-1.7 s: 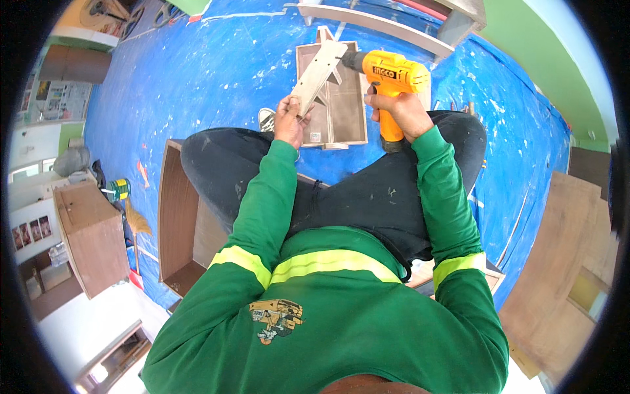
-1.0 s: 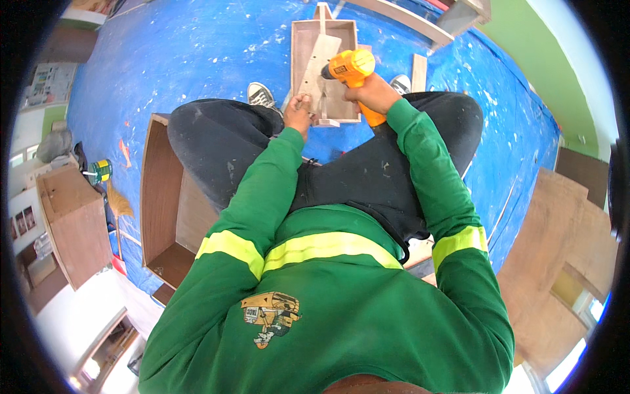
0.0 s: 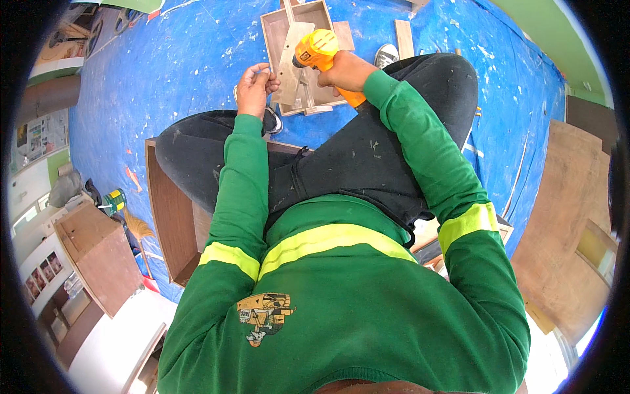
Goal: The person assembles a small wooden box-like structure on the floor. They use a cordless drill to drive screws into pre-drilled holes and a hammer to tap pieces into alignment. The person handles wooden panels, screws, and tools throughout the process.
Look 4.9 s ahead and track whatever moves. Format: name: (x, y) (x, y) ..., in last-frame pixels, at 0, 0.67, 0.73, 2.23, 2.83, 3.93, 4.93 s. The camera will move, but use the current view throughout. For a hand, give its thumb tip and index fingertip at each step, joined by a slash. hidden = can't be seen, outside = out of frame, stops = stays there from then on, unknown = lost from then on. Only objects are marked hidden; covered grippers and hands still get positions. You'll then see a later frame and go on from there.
yellow cordless drill: (320, 53) (313, 55) (315, 55) (322, 51) (326, 50) (322, 39) (315, 41)
small dark screw: (269, 72) (275, 77) (278, 77) (289, 73) (293, 72) (303, 71) (302, 71)
left hand: (267, 69)/(267, 64) (275, 78)/(274, 74) (277, 79)/(276, 75) (292, 77)/(291, 73) (292, 76)/(292, 73) (307, 74)/(302, 69) (305, 73)/(303, 68)
right hand: (321, 82)/(322, 76) (317, 87)/(319, 83) (318, 86)/(319, 82) (322, 81)/(323, 78) (323, 81)/(324, 78) (328, 68)/(330, 60) (327, 70)/(326, 60)

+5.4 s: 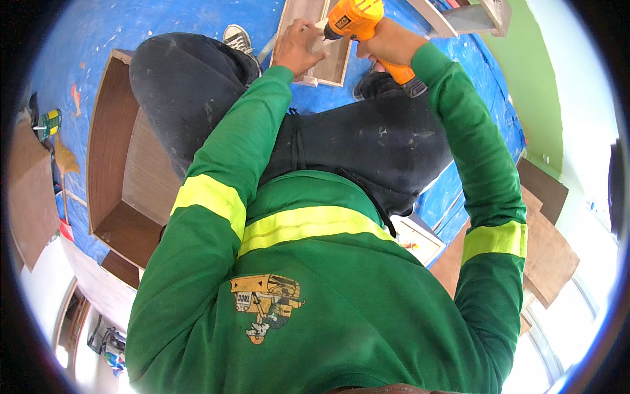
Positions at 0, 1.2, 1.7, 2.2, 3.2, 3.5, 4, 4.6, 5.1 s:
yellow cordless drill: (357, 22) (362, 26) (361, 28) (363, 30) (367, 34) (363, 34) (464, 58) (491, 170) hidden
wooden divider with two crosspieces: (322, 28) (321, 33) (321, 36) (321, 37) (327, 35) (328, 31) (332, 14) outside (310, 9)
left hand: (324, 53)/(319, 33) (325, 50)/(313, 25) (325, 52)/(314, 25) (324, 51)/(314, 24) (326, 53)/(315, 25) (325, 53)/(315, 26) (321, 41)/(305, 16) (309, 12)/(305, 9) (289, 11)/(300, 26)
right hand: (359, 53)/(361, 47) (358, 53)/(362, 51) (359, 55)/(363, 52) (359, 58)/(361, 53) (359, 60)/(356, 51) (359, 58)/(358, 49) (434, 61)/(438, 51) (483, 153)/(481, 152) (401, 124)/(402, 124)

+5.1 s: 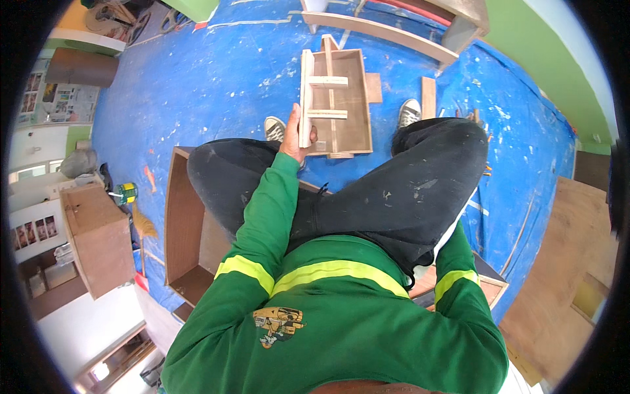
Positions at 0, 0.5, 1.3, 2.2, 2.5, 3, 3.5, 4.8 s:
wooden divider with two crosspieces: (310, 98) (310, 115) (270, 115) (314, 112) (345, 118) (347, 130) (346, 114) (345, 123)
left hand: (294, 105)/(309, 114) (310, 130)/(312, 119) (284, 116)/(276, 115) (307, 113)/(304, 109) (328, 123)/(329, 114) (325, 129)/(332, 125) (325, 118)/(328, 108) (312, 136)/(323, 127)
right hand: (441, 170)/(443, 170) (433, 164)/(437, 165) (512, 55)/(511, 48) (340, 59)/(351, 47) (366, 28)/(375, 24) (358, 35)/(362, 30) (353, 36)/(358, 31) (360, 52)/(365, 44)

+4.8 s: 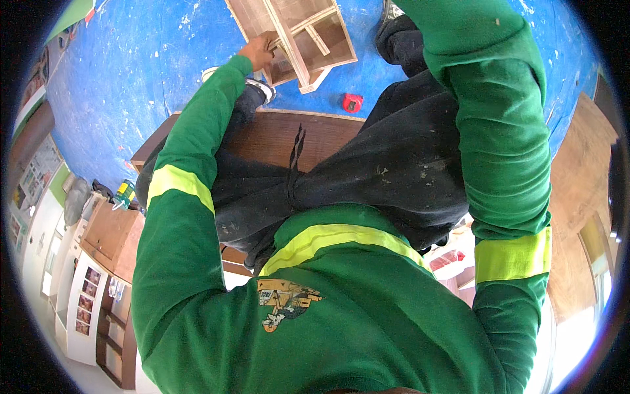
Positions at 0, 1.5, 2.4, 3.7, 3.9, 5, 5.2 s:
wooden divider with two crosspieces: (306, 24) (308, 37) hidden hidden hidden hidden (272, 46)
left hand: (268, 56)/(279, 37) (276, 52)/(275, 30) (248, 55)/(238, 39) (231, 63)/(220, 52) (231, 48)/(217, 37) (202, 226)/(195, 213) (219, 218)/(209, 204)
right hand: outside outside (488, 149)/(494, 144) (363, 123)/(367, 121) (392, 119)/(393, 111) (552, 54)/(554, 25) (505, 43)/(522, 12)

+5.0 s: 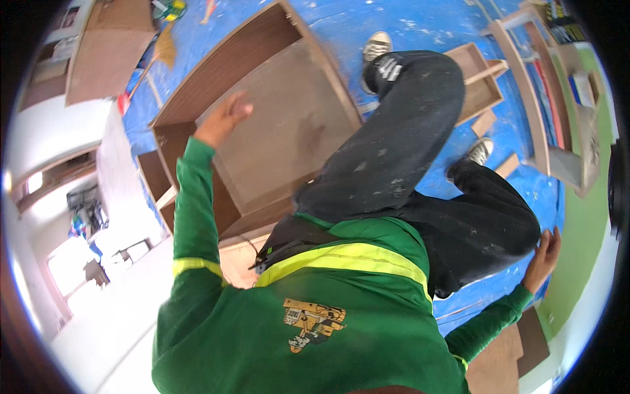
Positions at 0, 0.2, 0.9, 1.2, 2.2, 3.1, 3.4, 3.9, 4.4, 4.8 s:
claw hammer with wooden handle: (502, 236) (502, 236) (502, 236) (502, 236) (502, 236) (502, 236) (504, 232) (502, 233) (520, 263) (555, 279)
left hand: (249, 109)/(245, 93) (267, 125)/(263, 106) (386, 35)/(384, 0) (367, 46)/(372, 15) (370, 60)/(377, 30) (378, 69)/(387, 42) (377, 72)/(392, 49) (387, 73)/(395, 50) (395, 78)/(404, 56) (460, 97)/(464, 78)
right hand: (546, 233)/(553, 226) (536, 215)/(548, 211) (463, 254)/(474, 255) (426, 261)/(434, 261) (446, 222)/(437, 235) (483, 224)/(480, 237) (501, 227)/(499, 230) (490, 229)/(492, 228) (522, 258)/(520, 261) (556, 275)/(558, 274)

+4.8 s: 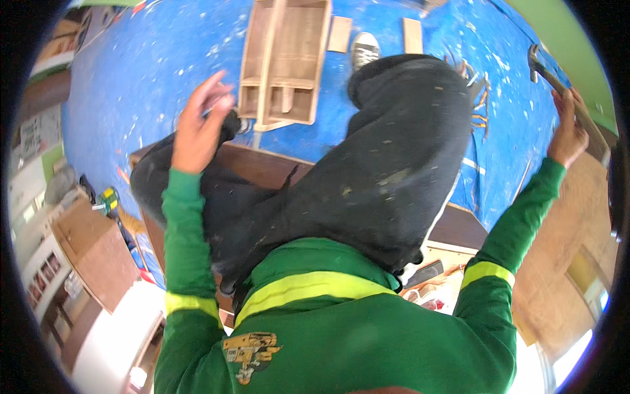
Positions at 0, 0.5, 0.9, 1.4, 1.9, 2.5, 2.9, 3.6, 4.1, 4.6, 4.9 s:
wooden divider with two crosspieces: (283, 86) (283, 86) (283, 86) (289, 88) (290, 86) (269, 82) (249, 92) (248, 94) (270, 87) (269, 89) (262, 91)
claw hammer with wooden handle: (566, 99) (264, 116) (309, 72) (301, 98) (320, 88) (323, 75) (231, 57) (252, 48) (314, 68) (295, 70) (282, 75)
left hand: (225, 101)/(220, 75) (235, 57)/(245, 56) (270, 75)/(272, 69) (274, 83)/(274, 83) (274, 88)/(276, 84) (261, 86)/(258, 73) (272, 93)/(242, 111) (273, 92)/(248, 96) (271, 106)/(271, 98) (274, 109)/(269, 107) (260, 107)/(258, 107)
right hand: (563, 91)/(565, 86) (311, 124)/(277, 96) (314, 83)/(325, 75) (320, 109)/(331, 103) (332, 97)/(343, 94) (329, 79)/(341, 82) (259, 53)/(263, 46) (276, 47)/(287, 44) (322, 71)/(328, 73) (298, 73)/(303, 73) (291, 83)/(291, 78)

